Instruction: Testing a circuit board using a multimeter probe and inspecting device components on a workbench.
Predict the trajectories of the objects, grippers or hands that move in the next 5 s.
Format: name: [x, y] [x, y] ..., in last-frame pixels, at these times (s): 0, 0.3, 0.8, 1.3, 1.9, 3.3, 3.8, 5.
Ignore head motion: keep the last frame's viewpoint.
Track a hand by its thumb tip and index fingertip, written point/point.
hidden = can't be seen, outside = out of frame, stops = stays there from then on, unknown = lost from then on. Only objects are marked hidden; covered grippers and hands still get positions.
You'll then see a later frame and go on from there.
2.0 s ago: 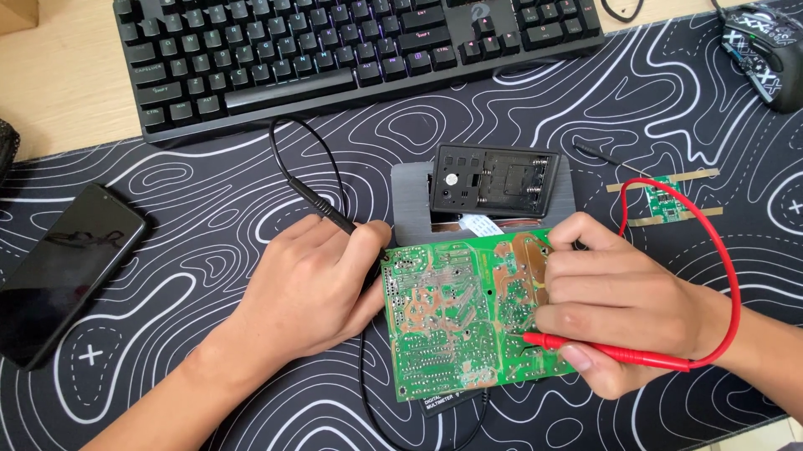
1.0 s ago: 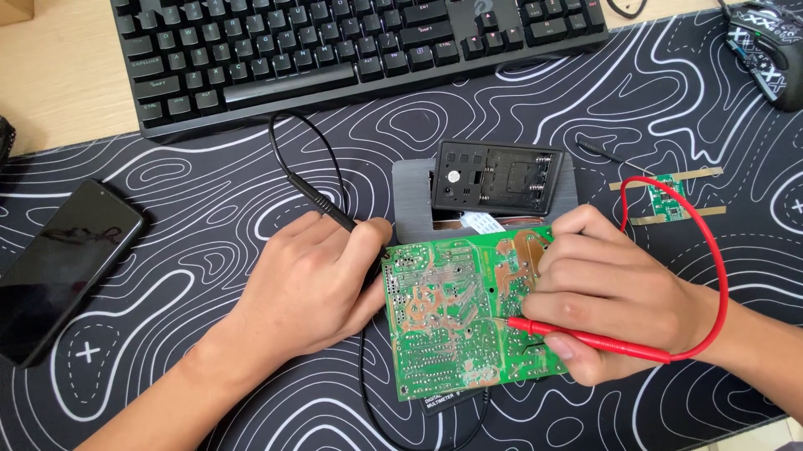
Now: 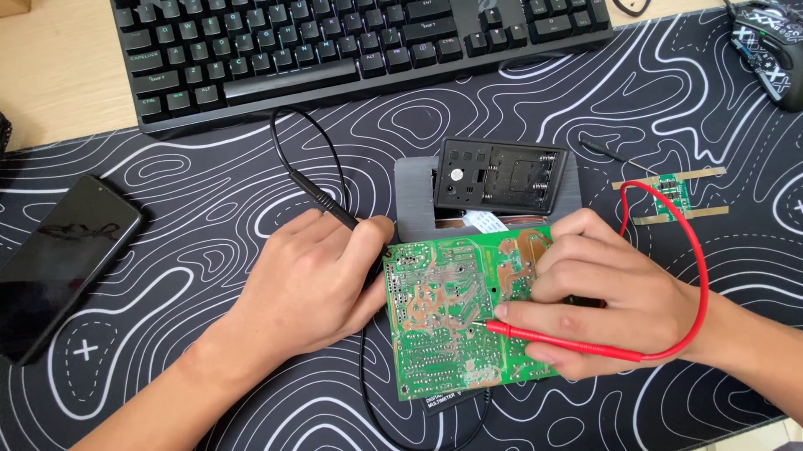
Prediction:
red multimeter probe: [562, 342] [561, 356] [562, 369] [560, 369] [563, 369] [562, 369] [549, 362] [549, 362]
right hand: [531, 347]/[500, 313] [531, 366]/[499, 329] [535, 385]/[500, 344] [531, 382]/[498, 343] [531, 380]/[501, 341] [532, 376]/[499, 338] [518, 365]/[488, 332] [522, 368]/[488, 333]

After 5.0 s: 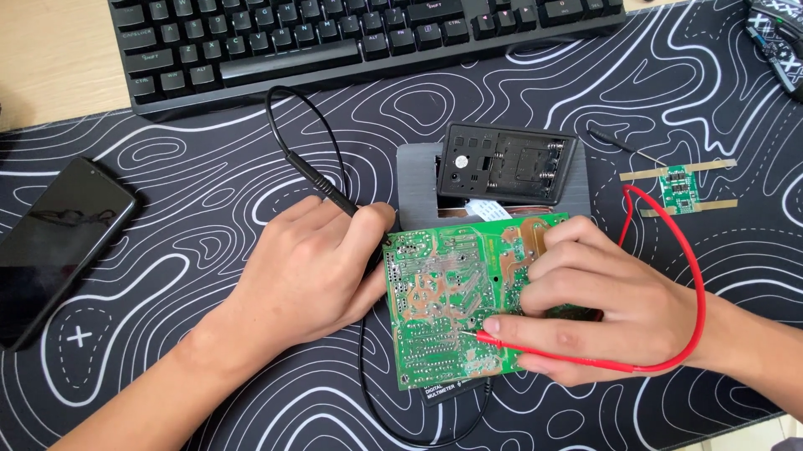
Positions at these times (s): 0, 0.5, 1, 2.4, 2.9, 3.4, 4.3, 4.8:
red multimeter probe: [552, 355] [551, 353] [561, 354] [546, 356] [551, 358] [555, 358] [565, 340] [564, 336]
right hand: [524, 360]/[490, 325] [521, 356]/[490, 322] [524, 350]/[499, 324] [521, 358]/[484, 328] [522, 356]/[490, 329] [523, 354]/[493, 330] [534, 334]/[500, 306] [533, 328]/[501, 301]

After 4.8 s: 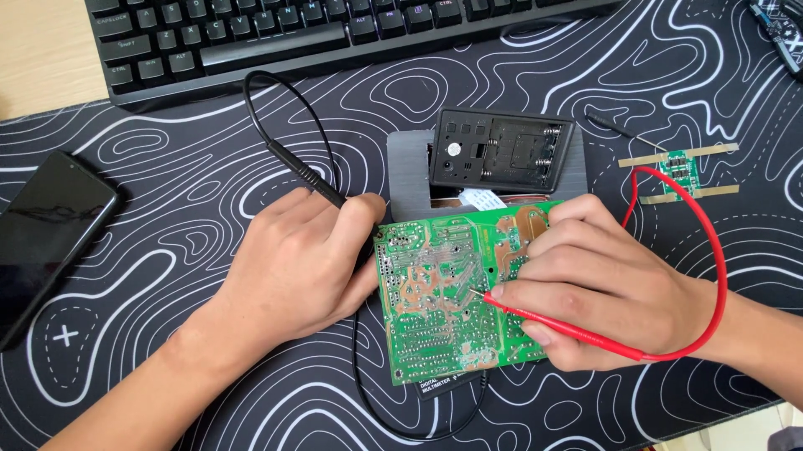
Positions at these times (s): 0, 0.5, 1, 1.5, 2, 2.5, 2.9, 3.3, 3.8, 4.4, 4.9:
red multimeter probe: [561, 328] [562, 330] [568, 324] [571, 320] [573, 317] [574, 318] [577, 324] [578, 329] [579, 332] [555, 326] [552, 326]
right hand: [529, 321]/[496, 293] [532, 322]/[498, 295] [536, 316]/[504, 289] [539, 306]/[512, 286] [538, 302]/[511, 282] [540, 305]/[513, 286] [542, 314]/[515, 294] [542, 316]/[513, 297] [546, 315]/[514, 301] [526, 322]/[492, 295] [520, 320]/[488, 294]

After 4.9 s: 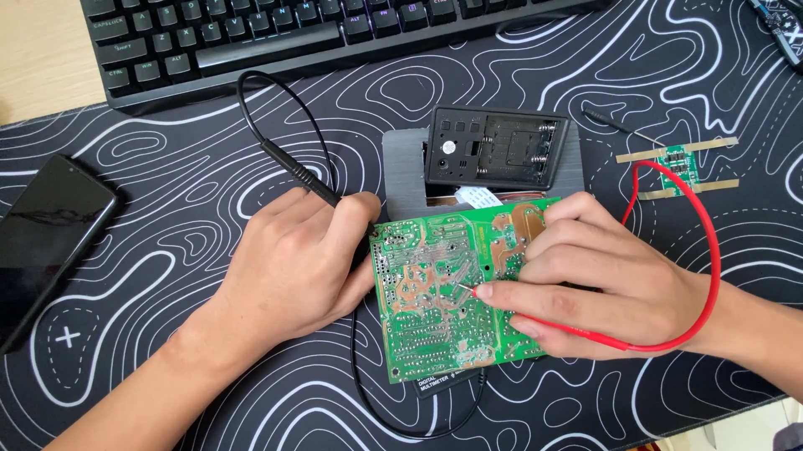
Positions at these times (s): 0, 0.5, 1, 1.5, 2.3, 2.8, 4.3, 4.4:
red multimeter probe: [548, 323] [551, 333] [554, 339] [562, 306] [540, 301] [514, 300] stops
right hand: [516, 318]/[484, 292] [524, 335]/[484, 307] [529, 340]/[489, 316] [528, 306]/[513, 285] [539, 316]/[490, 281] [542, 337]/[468, 285] stops

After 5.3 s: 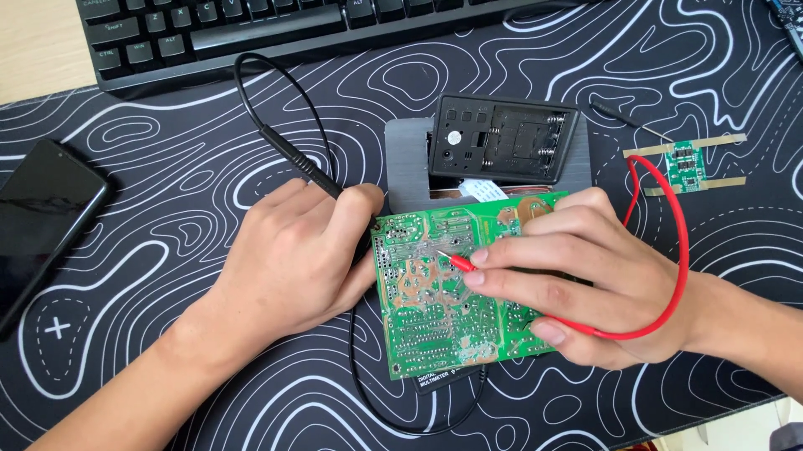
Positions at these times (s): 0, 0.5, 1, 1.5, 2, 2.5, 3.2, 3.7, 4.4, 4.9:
red multimeter probe: [522, 299] [520, 296] [548, 299] [595, 258] [629, 258] [643, 252] [644, 257] [650, 240] [641, 264] [634, 279]
left hand: [401, 241]/[367, 209] [402, 240]/[366, 210] [398, 237]/[367, 210] [400, 239]/[367, 207] [398, 236]/[367, 208] [395, 234]/[367, 206] [388, 227]/[365, 207] [397, 233]/[365, 208] [394, 231]/[366, 207] [391, 230]/[366, 207]
right hand: [544, 324]/[475, 279] [546, 324]/[475, 279] [571, 316]/[499, 280] [614, 267]/[540, 251] [639, 253]/[579, 262] [641, 249]/[593, 256] [603, 248]/[582, 250] [608, 230]/[590, 236] [600, 259]/[577, 259] [597, 275]/[569, 272]

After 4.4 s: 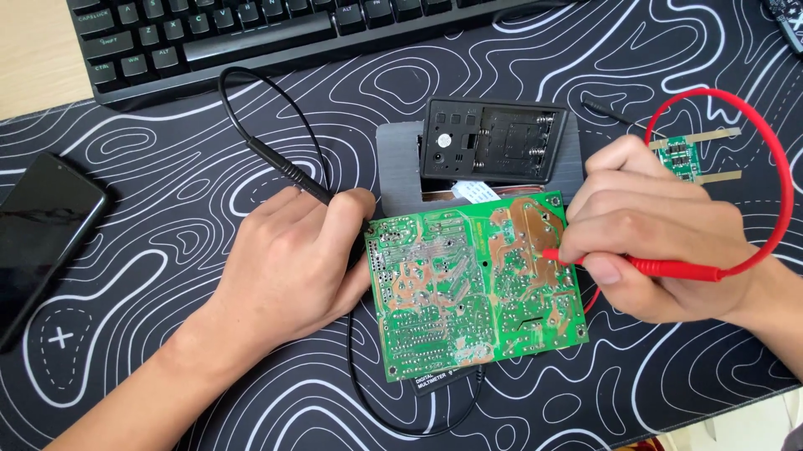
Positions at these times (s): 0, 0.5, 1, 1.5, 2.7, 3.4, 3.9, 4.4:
red multimeter probe: [630, 264] [623, 279] [617, 285] [617, 284] [611, 286] [623, 250] [653, 175] [659, 148]
right hand: [589, 259]/[568, 259] [586, 276]/[560, 273] [581, 282]/[557, 281] [581, 279]/[554, 279] [580, 287]/[550, 278] [586, 248]/[559, 247] [617, 167]/[587, 186] [624, 132]/[599, 170]

